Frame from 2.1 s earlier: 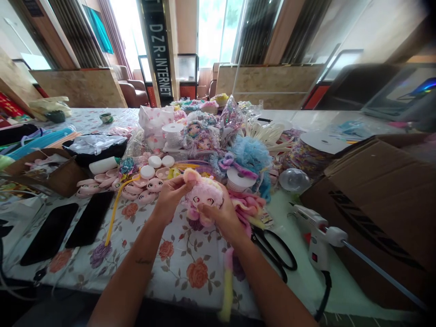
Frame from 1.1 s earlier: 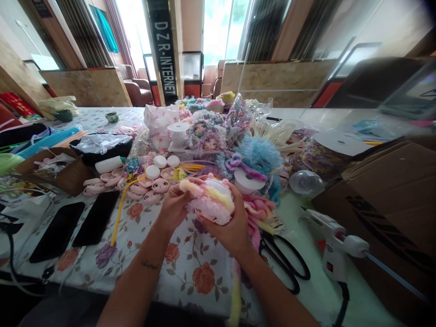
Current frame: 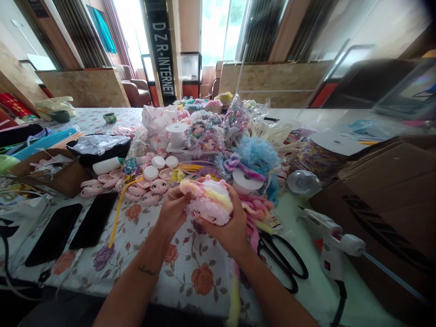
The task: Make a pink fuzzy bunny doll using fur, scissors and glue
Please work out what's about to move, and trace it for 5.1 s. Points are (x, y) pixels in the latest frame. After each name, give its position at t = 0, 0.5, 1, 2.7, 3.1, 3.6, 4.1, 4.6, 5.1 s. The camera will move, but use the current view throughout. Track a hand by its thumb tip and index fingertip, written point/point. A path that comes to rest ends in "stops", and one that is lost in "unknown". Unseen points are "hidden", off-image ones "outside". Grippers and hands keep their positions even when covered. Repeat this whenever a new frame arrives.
left hand: (194, 193)/(199, 185) (194, 193)/(198, 185) (195, 194)/(199, 186) (102, 202)/(78, 196) (180, 184)/(185, 175) (190, 178)/(198, 178) (194, 184)/(192, 187) (199, 187)/(194, 189) (200, 186)/(196, 189)
right hand: (200, 216)/(223, 181) (200, 217)/(223, 182) (200, 216)/(223, 182) (201, 207)/(224, 177) (200, 209)/(220, 180) (199, 209)/(214, 179) (198, 208)/(212, 180) (199, 208)/(214, 182) (201, 209)/(215, 182)

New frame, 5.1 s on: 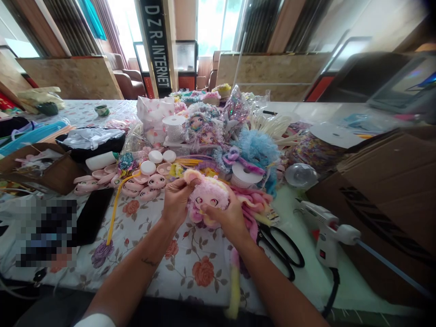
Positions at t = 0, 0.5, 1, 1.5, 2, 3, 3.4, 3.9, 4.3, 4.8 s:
pink fuzzy bunny doll: (207, 199) (207, 199) (214, 194) (211, 196) (213, 195) (213, 201) (216, 203) (211, 199) (204, 200) (207, 198)
left hand: (201, 180)/(196, 183) (201, 181)/(197, 184) (202, 170)/(203, 177) (202, 169)/(203, 171) (209, 169)/(207, 171) (194, 170)/(202, 160) (204, 182)/(207, 174) (188, 186)/(188, 184) (194, 182)/(189, 176) (196, 193)/(189, 176)
right hand: (201, 204)/(215, 177) (202, 205)/(215, 177) (214, 194)/(215, 174) (209, 196)/(215, 177) (210, 196)/(220, 174) (226, 196)/(208, 188) (233, 193)/(212, 192) (211, 200)/(210, 181) (197, 211)/(215, 179) (200, 214)/(221, 178)

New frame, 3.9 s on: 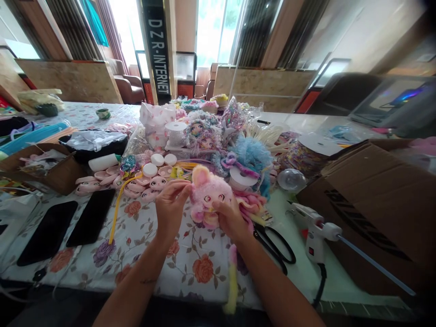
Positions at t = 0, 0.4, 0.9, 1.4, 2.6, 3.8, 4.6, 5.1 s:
pink fuzzy bunny doll: (212, 199) (206, 199) (209, 197) (212, 206) (198, 206) (209, 195) (210, 195) (212, 194)
left hand: (191, 186)/(191, 184) (198, 182)/(192, 177) (200, 192)/(193, 177) (194, 205)/(196, 197) (182, 175)/(186, 177) (171, 178)/(170, 186) (191, 192)/(192, 189) (195, 196)/(194, 195)
right hand: (212, 199)/(211, 182) (200, 209)/(215, 181) (202, 212)/(221, 180) (202, 223)/(231, 192) (198, 207)/(204, 189) (212, 192)/(210, 183) (211, 194)/(217, 184) (214, 192)/(216, 183)

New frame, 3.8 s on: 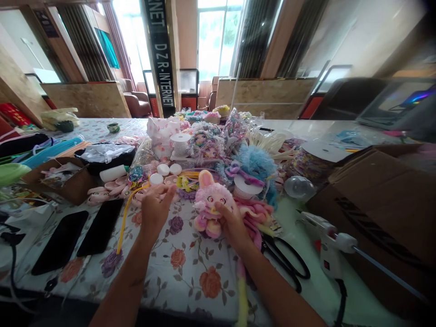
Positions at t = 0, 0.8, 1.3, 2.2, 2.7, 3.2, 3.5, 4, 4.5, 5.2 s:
left hand: (176, 188)/(175, 195) (196, 202)/(196, 198) (200, 205)/(199, 204) (204, 209)/(209, 204) (193, 189)/(192, 184) (200, 190)/(198, 192) (200, 192)/(197, 195) (196, 190)/(197, 194) (198, 194)/(197, 196) (202, 196)/(201, 194)
right hand: (216, 201)/(215, 192) (215, 203)/(222, 192) (219, 201)/(221, 192) (215, 203)/(223, 191) (210, 207)/(218, 191) (207, 212)/(214, 195) stops

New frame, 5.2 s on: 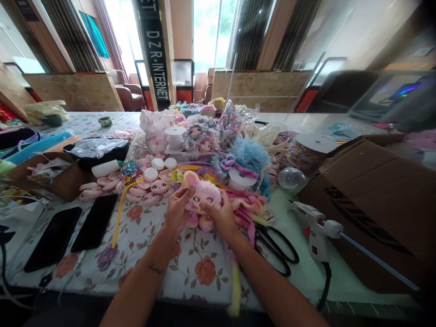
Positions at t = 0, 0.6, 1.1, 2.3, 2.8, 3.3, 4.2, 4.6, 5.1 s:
pink fuzzy bunny doll: (204, 200) (202, 200) (198, 203) (199, 200) (172, 198) (186, 194) (197, 195) (198, 198) (201, 198)
pink fuzzy bunny ear piece: hidden hidden hidden hidden hidden (209, 202) (223, 185) (219, 185) (216, 183)
left hand: (196, 188)/(196, 187) (191, 185)/(191, 186) (183, 180)/(183, 179) (196, 199)/(197, 184) (169, 195)/(171, 188) (188, 198)/(184, 186) (192, 188)/(189, 189) (200, 202)/(195, 188) (204, 200)/(200, 191)
right hand: (201, 202)/(211, 186) (202, 201)/(209, 185) (196, 207)/(206, 188) (199, 204)/(208, 184) (197, 208)/(195, 210) (207, 203)/(212, 204) (226, 184)/(228, 190) (224, 185)/(228, 190) (215, 186)/(217, 185)

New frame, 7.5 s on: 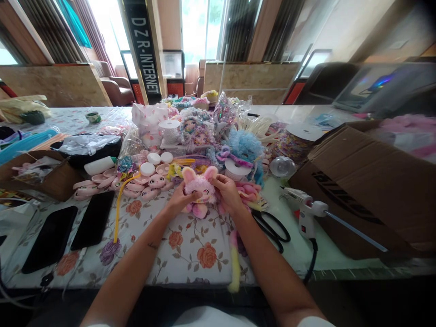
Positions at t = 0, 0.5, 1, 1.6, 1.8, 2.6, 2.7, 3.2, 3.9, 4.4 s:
pink fuzzy bunny ear piece: (211, 174) (208, 172) (211, 173) (218, 173) (213, 177) (205, 196) (203, 198) (202, 203) (191, 194) (181, 197)
left hand: (202, 193)/(197, 183) (201, 191)/(195, 184) (200, 192)/(197, 184) (196, 191)/(189, 177) (183, 183)/(164, 165) (205, 199)/(205, 193) (205, 198)/(202, 200) (202, 197)/(201, 202) (191, 190)/(189, 191) (180, 195)/(181, 198)
right hand: (209, 179)/(212, 181) (207, 179)/(211, 178) (208, 180)/(212, 180) (215, 177)/(217, 178) (215, 180)/(216, 181) (210, 201)/(212, 200) (206, 205)/(209, 203) (202, 207)/(209, 211) (293, 223)/(298, 219) (305, 221)/(313, 222)

